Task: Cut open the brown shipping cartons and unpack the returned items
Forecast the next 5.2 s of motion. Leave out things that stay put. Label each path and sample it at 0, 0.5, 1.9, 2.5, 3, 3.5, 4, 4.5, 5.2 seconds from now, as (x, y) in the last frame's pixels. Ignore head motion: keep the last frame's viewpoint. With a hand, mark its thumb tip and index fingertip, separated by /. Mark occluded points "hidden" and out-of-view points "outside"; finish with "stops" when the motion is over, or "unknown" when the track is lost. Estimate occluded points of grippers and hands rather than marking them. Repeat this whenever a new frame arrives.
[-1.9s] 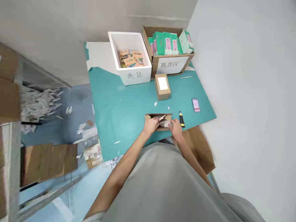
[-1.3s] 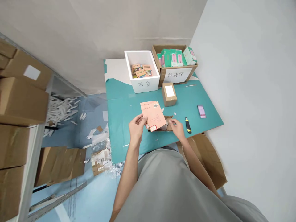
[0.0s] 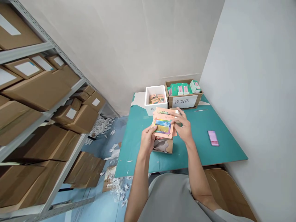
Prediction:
peach flat pack with landscape picture: (164, 123) (168, 117) (169, 112) (167, 112) (166, 112) (185, 110) (171, 134) (155, 99) (155, 99)
peach flat pack with dark colorful picture: (155, 117) (163, 116) (159, 110) (164, 113) (161, 120) (166, 115) (149, 142) (148, 126) (164, 124)
left hand: (157, 123)/(159, 124) (159, 125)/(166, 122) (161, 116)/(164, 115) (169, 121)/(167, 115) (162, 118)/(164, 116) (162, 119)/(162, 117) (145, 143)/(146, 143) (145, 130)/(146, 129) (158, 132)/(158, 130)
right hand: (173, 121)/(170, 125) (159, 122)/(162, 116) (176, 109)/(172, 109) (164, 115)/(166, 109) (175, 109)/(172, 109) (177, 113)/(177, 107) (173, 132)/(174, 133) (155, 108)/(155, 107) (168, 123)/(166, 121)

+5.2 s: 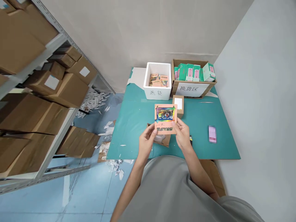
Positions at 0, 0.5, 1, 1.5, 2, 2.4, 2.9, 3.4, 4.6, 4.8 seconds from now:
peach flat pack with dark colorful picture: (166, 119) (162, 119) (165, 115) (165, 115) (172, 115) (148, 123) (153, 126) (159, 80) (164, 83) (164, 83)
left hand: (157, 128)/(157, 123) (154, 127)/(157, 126) (155, 125)/(154, 118) (171, 132)/(168, 122) (172, 133)/(172, 125) (159, 126)/(160, 122) (156, 130)/(155, 127) (150, 88)/(145, 83) (160, 141)/(161, 141) (155, 138)/(157, 136)
right hand: (172, 121)/(169, 116) (172, 124)/(171, 112) (176, 122)/(173, 121) (173, 122)/(168, 123) (171, 123)/(167, 123) (159, 134)/(156, 134) (163, 132)/(160, 130) (162, 87)/(163, 85) (168, 141)/(167, 135) (166, 139)/(166, 130)

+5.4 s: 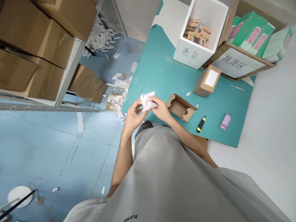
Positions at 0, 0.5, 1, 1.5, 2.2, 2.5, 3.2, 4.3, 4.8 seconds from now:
slim brown tuck-flap carton: (181, 109) (181, 109) (179, 109) (176, 109) (177, 100) (171, 97) (168, 101) (178, 92) (187, 100)
white wrapping sheet: (147, 102) (104, 90) (109, 115) stops
left hand: (150, 109)/(146, 106) (93, 91)/(82, 79) (144, 103)/(143, 94) (162, 110)/(166, 104) (163, 104)/(163, 99) (159, 102)/(158, 100) (158, 104)/(155, 102) (168, 95)/(165, 92) (172, 106)/(174, 96)
right hand: (148, 106)/(145, 103) (110, 101)/(108, 99) (178, 116)/(178, 116) (186, 116)/(191, 113) (181, 113)/(183, 111) (178, 111)/(178, 108) (176, 114)/(178, 112) (193, 104)/(187, 107) (197, 110)/(200, 111)

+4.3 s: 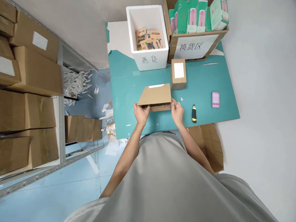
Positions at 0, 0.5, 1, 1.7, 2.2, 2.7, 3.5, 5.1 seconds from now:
slim brown tuck-flap carton: (155, 97) (165, 100) (166, 98) (191, 133) (193, 165) (176, 202) (173, 210) (173, 210)
left hand: (148, 105)/(144, 104) (156, 113)/(153, 104) (159, 112)/(155, 100) (162, 145)/(173, 140) (188, 177)/(187, 171) outside outside (217, 203)/(217, 200)
right hand: (172, 102)/(170, 107) (179, 105)/(183, 104) (177, 118)/(182, 110) (197, 158)/(203, 153) outside/(209, 220) outside unknown

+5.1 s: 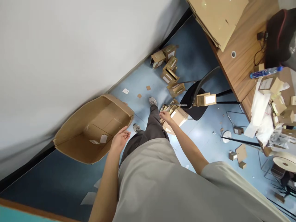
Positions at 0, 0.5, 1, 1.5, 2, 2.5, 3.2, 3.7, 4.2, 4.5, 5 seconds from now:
brown taped carton with white label: (169, 75) (169, 75) (167, 76) (156, 85) (126, 116) outside outside outside outside outside outside
crumpled white paper: hidden hidden hidden hidden hidden (91, 199) (91, 199) (91, 199) (76, 206) outside hidden
left hand: (127, 134)/(127, 127) (152, 111)/(151, 111) (163, 105)/(161, 111) (160, 102)/(158, 106) (130, 125)/(133, 128) outside outside outside outside outside outside
right hand: (159, 114)/(158, 113) (167, 86)/(167, 84) (166, 83)/(166, 81) (158, 91)/(157, 90) (142, 137)/(133, 132) (74, 212)/(73, 201) outside outside outside outside outside

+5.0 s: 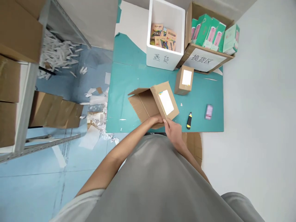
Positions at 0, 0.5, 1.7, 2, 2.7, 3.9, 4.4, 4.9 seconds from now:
brown taped carton with white label: (155, 105) (162, 107) (158, 112) (157, 111) (158, 111) (158, 112) (163, 116) (155, 116)
yellow and black utility knife: (189, 121) (189, 121) (184, 116) (180, 114) (179, 111) (193, 113) (207, 119) (207, 119)
right hand: (166, 119)/(166, 126) (173, 117)/(171, 122) (184, 118)/(179, 116) (179, 118)/(176, 112) (173, 116)/(177, 109) (186, 110)/(184, 108) (187, 105)/(181, 104) (176, 124)/(177, 109)

